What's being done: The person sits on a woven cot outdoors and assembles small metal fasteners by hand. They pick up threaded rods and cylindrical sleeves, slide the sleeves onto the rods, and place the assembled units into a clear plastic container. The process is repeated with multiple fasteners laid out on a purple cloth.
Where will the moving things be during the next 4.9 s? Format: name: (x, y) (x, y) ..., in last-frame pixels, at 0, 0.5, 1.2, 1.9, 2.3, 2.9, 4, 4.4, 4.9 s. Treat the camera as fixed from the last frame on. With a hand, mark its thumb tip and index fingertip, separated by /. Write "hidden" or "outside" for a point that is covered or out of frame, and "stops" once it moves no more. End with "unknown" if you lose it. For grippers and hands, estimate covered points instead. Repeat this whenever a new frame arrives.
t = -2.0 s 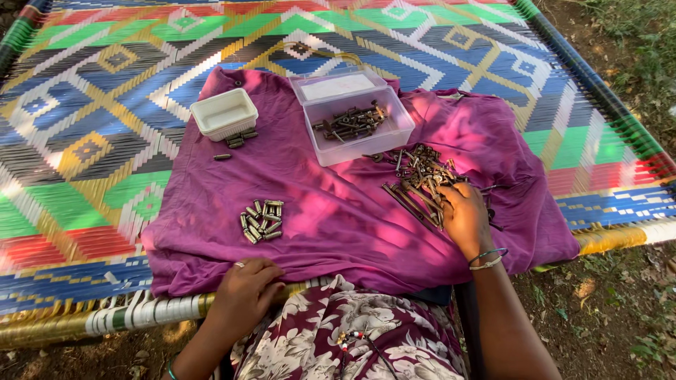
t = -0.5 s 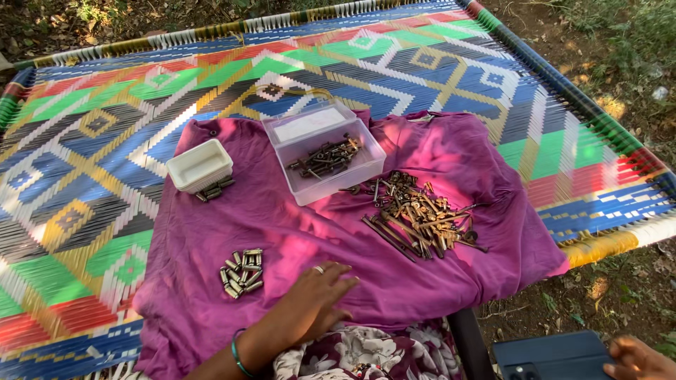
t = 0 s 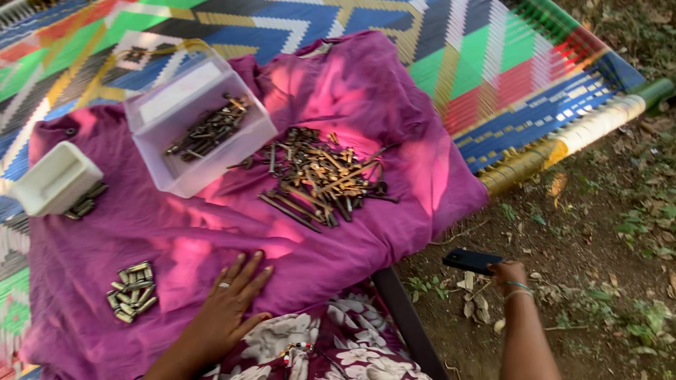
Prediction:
dark blue smartphone: (472, 261) (474, 275) (431, 282) hidden hidden hidden hidden hidden hidden
left hand: (269, 316)/(269, 268) (263, 327)/(251, 274) (265, 324)/(254, 277) (197, 190)/(200, 183) (205, 201)/(207, 196) (188, 198)/(191, 195) (196, 213)/(198, 215) (197, 208)/(202, 209) (203, 211)/(200, 201)
right hand: (481, 258)/(488, 264) (473, 279)/(474, 282) (511, 248)/(517, 250) (248, 197)/(242, 192) (242, 190)/(241, 188) (211, 216)/(195, 198) (210, 219)/(200, 211) (195, 220)/(174, 191) (194, 193)/(182, 188)

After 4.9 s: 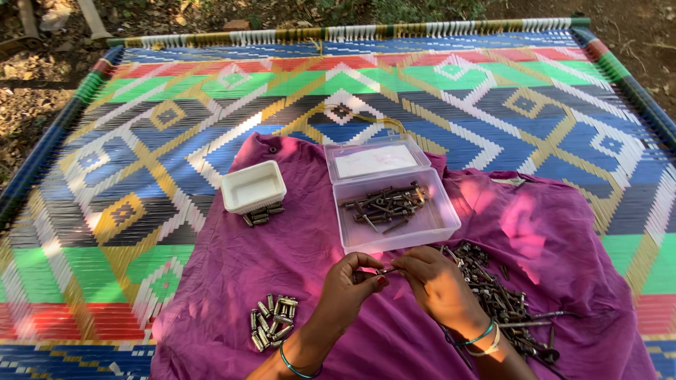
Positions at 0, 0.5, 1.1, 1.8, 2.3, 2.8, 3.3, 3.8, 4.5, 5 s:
short bolt with washer: (387, 271) (399, 262) hidden hidden hidden hidden hidden hidden hidden hidden
left hand: (381, 278)/(379, 266) (388, 282)/(388, 264) (389, 289)/(384, 266) (378, 279)/(370, 256) (384, 286)/(373, 262) (385, 287)/(369, 258) (386, 292)/(372, 260) (388, 293)/(374, 265) (389, 300)/(376, 271) (394, 312)/(385, 282)
right hand: (403, 272)/(395, 262) (419, 260)/(418, 259) (459, 251)/(457, 245) (405, 278)/(390, 259) (409, 278)/(403, 269) (424, 272)/(417, 263) (460, 270)/(457, 264) (466, 260)/(464, 259) (469, 260)/(469, 260) (459, 272)/(452, 269)

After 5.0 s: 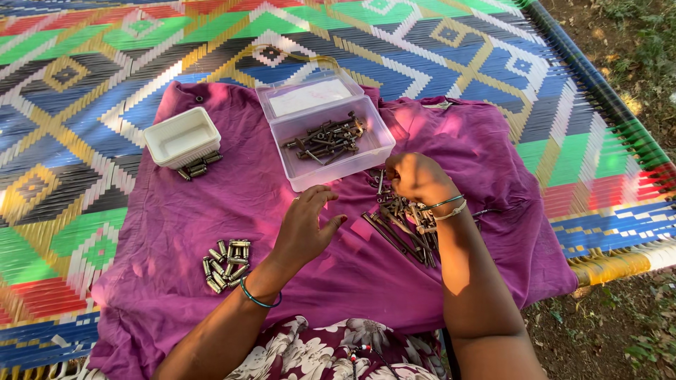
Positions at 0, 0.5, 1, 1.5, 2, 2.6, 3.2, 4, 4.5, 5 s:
long dark threaded rod: (397, 233) (397, 233) hidden hidden hidden hidden hidden (330, 196) (353, 183) (338, 175)
slim silver bolt: (380, 182) (380, 182) (359, 187) (337, 192) (316, 145) (302, 140) stops
left hand: (345, 220)/(333, 196) (348, 221)/(338, 199) (347, 219)/(339, 200) (328, 202)/(337, 199) (321, 194)/(315, 160) (338, 208)/(337, 192) (341, 211)/(344, 201) (328, 193)/(329, 193) (320, 190)/(328, 183) (297, 183)/(310, 179)
right hand: (398, 182)/(392, 180) (386, 158)/(387, 152) (386, 190)/(380, 185) (365, 188)/(364, 184) (376, 210)/(376, 206) (360, 210)/(350, 200) (338, 210)/(333, 198) (433, 160)/(430, 158) (422, 158)/(421, 156) (375, 173)/(369, 162)

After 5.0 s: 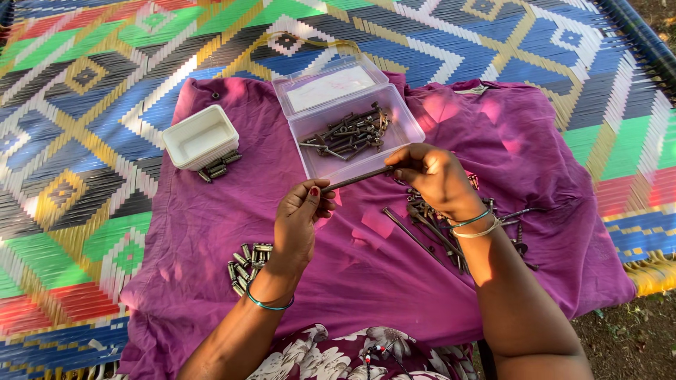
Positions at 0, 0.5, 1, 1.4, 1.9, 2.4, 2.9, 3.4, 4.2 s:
long dark threaded rod: (357, 178) (338, 165) (342, 166) (345, 167) (347, 169) (351, 173) stops
left hand: (314, 188)/(327, 183) (299, 181)/(311, 176) (303, 181)/(315, 176) (304, 181)/(317, 178) (303, 180)/(315, 178) (306, 181)/(320, 179) (303, 180)/(317, 178) (302, 179)/(316, 178) (312, 181)/(324, 180)
right hand: (396, 176)/(389, 163) (386, 181)/(378, 175) (389, 179)/(389, 176) (382, 182)/(377, 173) (383, 167)/(380, 154) (388, 156)/(386, 169) (380, 164)/(380, 156) (380, 168)/(381, 158) (387, 159)/(387, 166)

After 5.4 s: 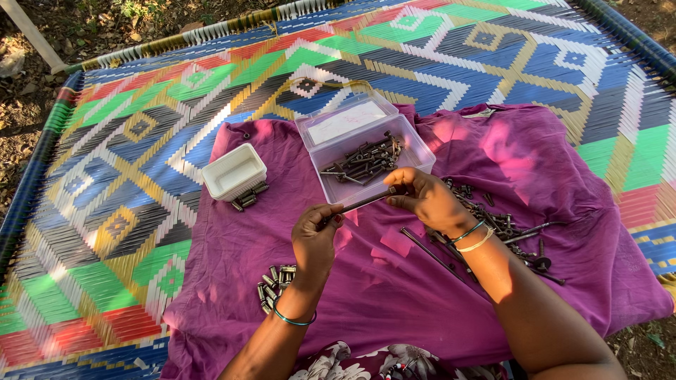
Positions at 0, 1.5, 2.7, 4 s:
small metal nut: (393, 191) hidden (385, 193) (380, 197)
right hand: (395, 196)/(389, 188) (395, 195)/(388, 197) (389, 195)/(382, 196) (384, 207)/(380, 194)

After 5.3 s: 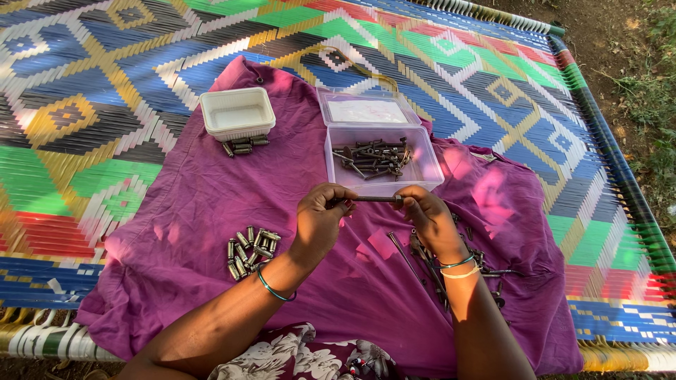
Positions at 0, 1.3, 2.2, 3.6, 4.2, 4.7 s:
left hand: (348, 201)/(355, 199) (347, 204)/(355, 200) (359, 213)/(371, 204) (358, 207)/(356, 204) stops
right hand: (400, 203)/(395, 196) (397, 205)/(394, 198) (397, 212)/(395, 199) (405, 204)/(398, 200) (415, 200)/(391, 207) (408, 200)/(388, 208)

